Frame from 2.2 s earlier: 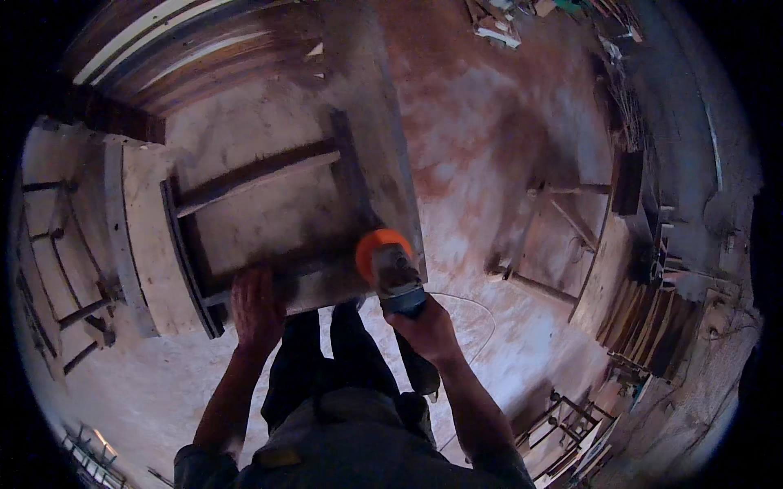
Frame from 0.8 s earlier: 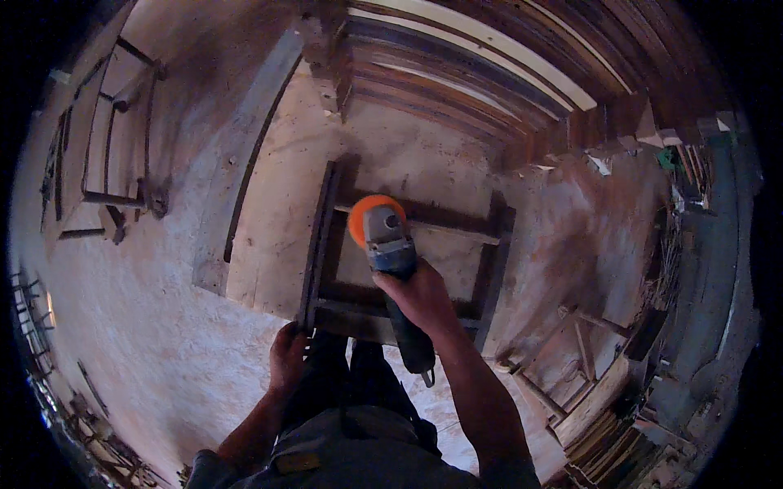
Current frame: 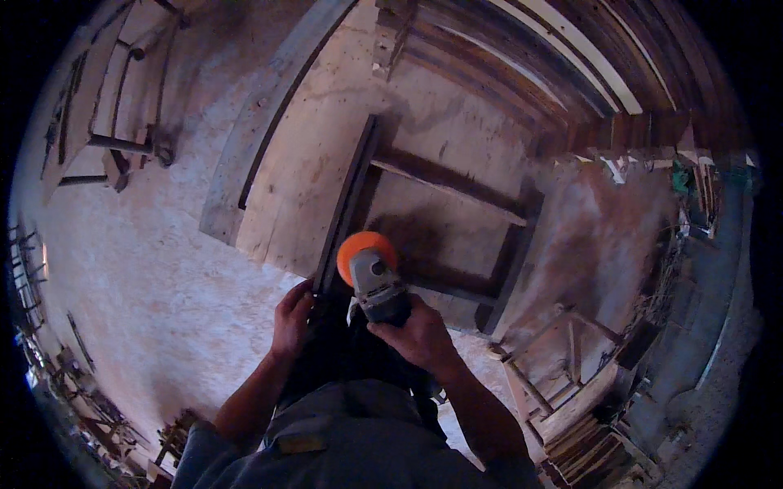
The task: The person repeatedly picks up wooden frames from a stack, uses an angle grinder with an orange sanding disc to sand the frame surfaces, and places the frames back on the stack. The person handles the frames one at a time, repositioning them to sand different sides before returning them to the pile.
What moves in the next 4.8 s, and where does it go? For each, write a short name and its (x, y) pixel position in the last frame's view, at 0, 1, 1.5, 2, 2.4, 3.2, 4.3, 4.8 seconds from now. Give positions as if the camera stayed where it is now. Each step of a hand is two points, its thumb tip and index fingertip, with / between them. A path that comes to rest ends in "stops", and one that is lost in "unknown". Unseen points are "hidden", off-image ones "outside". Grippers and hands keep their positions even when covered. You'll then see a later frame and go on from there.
angle grinder with orange disc: (380, 293) (466, 335) (472, 420) (465, 441) (457, 461) (494, 467) (472, 457) hidden
dark wooden frame: (431, 232) (431, 237) (437, 225) (486, 284) (594, 334) (637, 359) (640, 350) (640, 350)
left hand: (310, 297)/(315, 281) (304, 283)/(303, 262) (346, 267)/(359, 248) (422, 316)/(420, 290) (554, 358)/(565, 337) (632, 365)/(637, 358) (609, 366)/(618, 360) (659, 288)/(677, 267)
right hand: (374, 327)/(392, 299) (445, 356)/(459, 345) (463, 429)/(460, 423) (459, 446)/(453, 439) (452, 463)/(444, 458) (496, 468)/(485, 464) (470, 458)/(459, 450) (481, 433)/(471, 427)

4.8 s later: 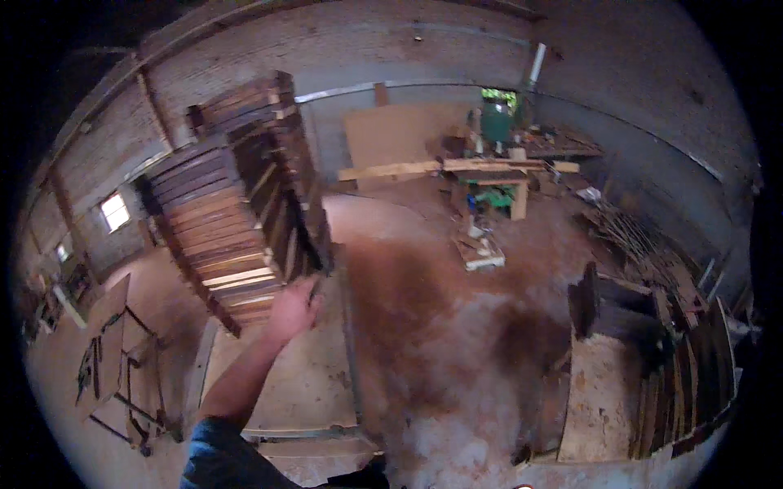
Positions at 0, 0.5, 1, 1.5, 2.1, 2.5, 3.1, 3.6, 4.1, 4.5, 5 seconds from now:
angle grinder with orange disc: hidden hidden hidden (447, 464) (429, 473) (375, 458) (344, 449) (344, 408) (346, 386) (325, 385) (253, 393)
dark wooden frame: (202, 149) (202, 149) (209, 143) (203, 151) (250, 364) (279, 405) stops
left hand: (319, 298)/(315, 280) (181, 183)/(174, 161) (178, 168)/(176, 156) (165, 197)/(166, 190) (238, 401)/(239, 396) (272, 437)/(273, 428) (275, 438)/(276, 428) (250, 437)/(248, 422) (236, 441)/(235, 436) (245, 447)/(237, 436) (246, 458)/(250, 454)
right hand: outside (459, 488)/outside (419, 484)/outside outside (418, 483)/(423, 484) (359, 469)/(372, 467) (329, 461)/(353, 462) (330, 418)/(344, 420) (333, 393)/(348, 398) (312, 395)/(328, 396) (245, 402)/(261, 403)

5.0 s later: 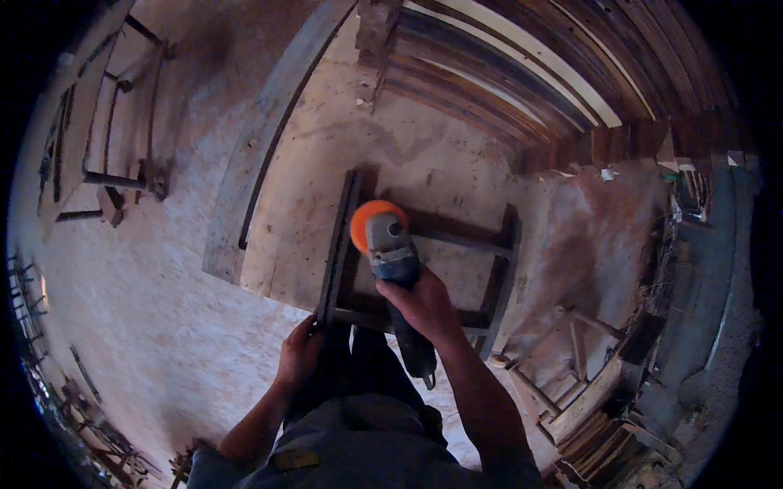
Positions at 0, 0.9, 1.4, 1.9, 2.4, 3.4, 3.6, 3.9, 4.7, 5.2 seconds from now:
angle grinder with orange disc: (393, 257) (398, 310) (383, 343) (452, 351) (524, 402) (502, 407) (494, 393) (485, 366) (495, 339) (523, 280)
dark wooden frame: (418, 271) (415, 272) (415, 272) (422, 270) (428, 276) (414, 250) (407, 250) (432, 263) (426, 267) (417, 265)
left hand: (321, 336)/(318, 318) (312, 342)/(318, 331) (315, 348)/(318, 329) (330, 344)/(332, 328) (397, 314)/(402, 299) (415, 214)/(424, 197) (411, 214)/(420, 195) (387, 298)/(403, 270) (353, 318)/(356, 287) (313, 321)/(303, 297)
right hand: (380, 286)/(394, 274) (386, 344)/(404, 316) (376, 378)/(396, 348) (438, 376)/(451, 356) (513, 413)/(507, 407) (488, 421)/(489, 409) (481, 411)/(484, 397) (472, 386)/(476, 377) (484, 355)/(491, 346) (513, 292)/(512, 291)

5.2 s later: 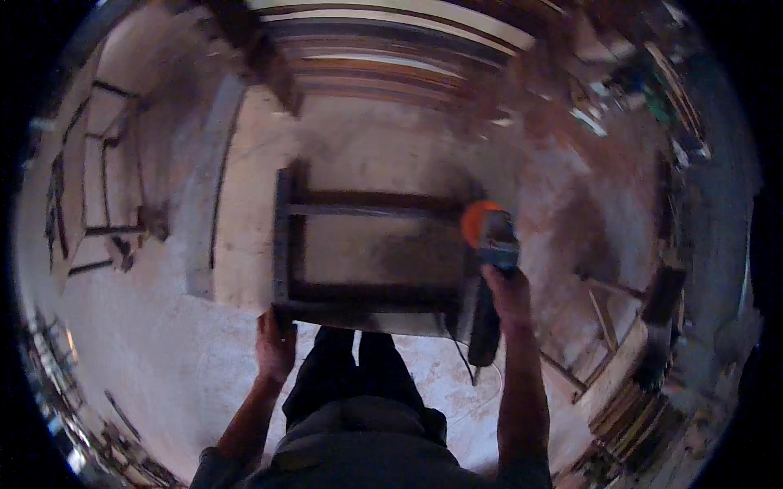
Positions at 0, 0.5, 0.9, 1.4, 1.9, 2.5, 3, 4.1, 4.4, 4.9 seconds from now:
angle grinder with orange disc: (494, 252) (351, 244) (339, 237) (331, 330) (429, 336) (484, 426) (486, 451) (541, 458) (541, 456) (529, 458)
dark wooden frame: (373, 257) (374, 255) (373, 250) (374, 254) (374, 254) (387, 254) (467, 260) (666, 304) (657, 299) (671, 310)
left hand: (290, 327)/(276, 305) (290, 330)/(296, 323) (295, 333)/(299, 324) (268, 335)/(280, 329) (289, 334)/(285, 317) (327, 316)/(330, 292) (407, 312)/(407, 290) (666, 320)/(670, 311) (657, 316)/(661, 306) (657, 328)/(665, 317)
right hand: (482, 267)/(486, 266) (341, 275)/(361, 263) (326, 265)/(351, 254) (335, 365)/(348, 326) (414, 364)/(432, 348) (473, 435)/(471, 430) (478, 455)/(468, 451) (545, 458)/(531, 458) (546, 454)/(533, 453) (526, 461)/(517, 456)

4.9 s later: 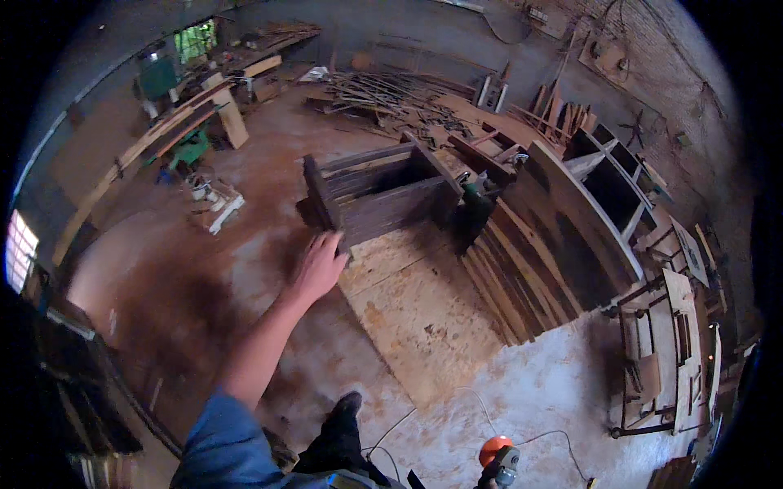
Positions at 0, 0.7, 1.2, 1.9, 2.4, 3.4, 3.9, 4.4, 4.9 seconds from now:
angle grinder with orange disc: (499, 465) hidden hidden (339, 486) outside outside outside outside (197, 476)
dark wooden frame: (377, 181) (353, 178) stops
right hand: (490, 479)/(485, 478) (363, 456)/(369, 455) (270, 473)/(283, 472) outside outside outside outside outside outside/(210, 482)

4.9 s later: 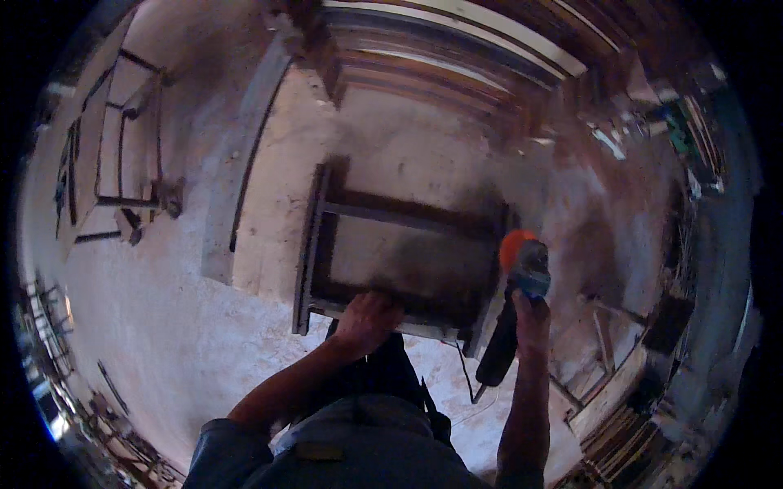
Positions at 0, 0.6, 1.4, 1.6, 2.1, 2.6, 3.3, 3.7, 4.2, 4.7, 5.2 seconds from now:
angle grinder with orange disc: (524, 281) (370, 241) (352, 328) (359, 332) (356, 329) (363, 317) (539, 383) (528, 406) (525, 412) (485, 383) (479, 359)
dark wooden frame: (401, 267) (389, 257) (382, 266) (384, 267) (382, 270) (379, 268) (401, 257) (382, 270) (396, 259) stops
left hand: (389, 326)/(393, 312) (305, 334)/(303, 321) (299, 332)/(306, 319) (299, 333)/(306, 319) (301, 333)/(307, 317) (300, 337)/(300, 321) (383, 302)/(393, 293) (380, 289)/(390, 261) (393, 220)/(407, 202) (384, 259)/(393, 241) (344, 326)/(353, 303)
right hand: (511, 293)/(512, 292) (359, 271)/(377, 259) (352, 361)/(367, 325) (359, 366)/(373, 326) (353, 361)/(370, 331) (359, 353)/(377, 326) (520, 400)/(523, 387) (520, 415)/(513, 412) (510, 423)/(509, 416) (470, 405)/(479, 392) (463, 377)/(475, 371)

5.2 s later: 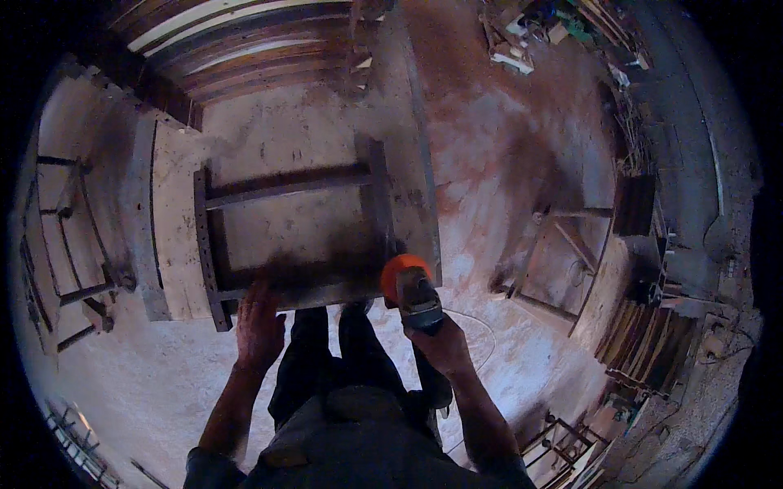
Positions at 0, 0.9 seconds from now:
angle grinder with orange disc: (418, 306) (381, 208)
left hand: (276, 319)/(272, 294) (235, 323)/(235, 315)
right hand: (406, 329)/(424, 320) (373, 232)/(383, 225)

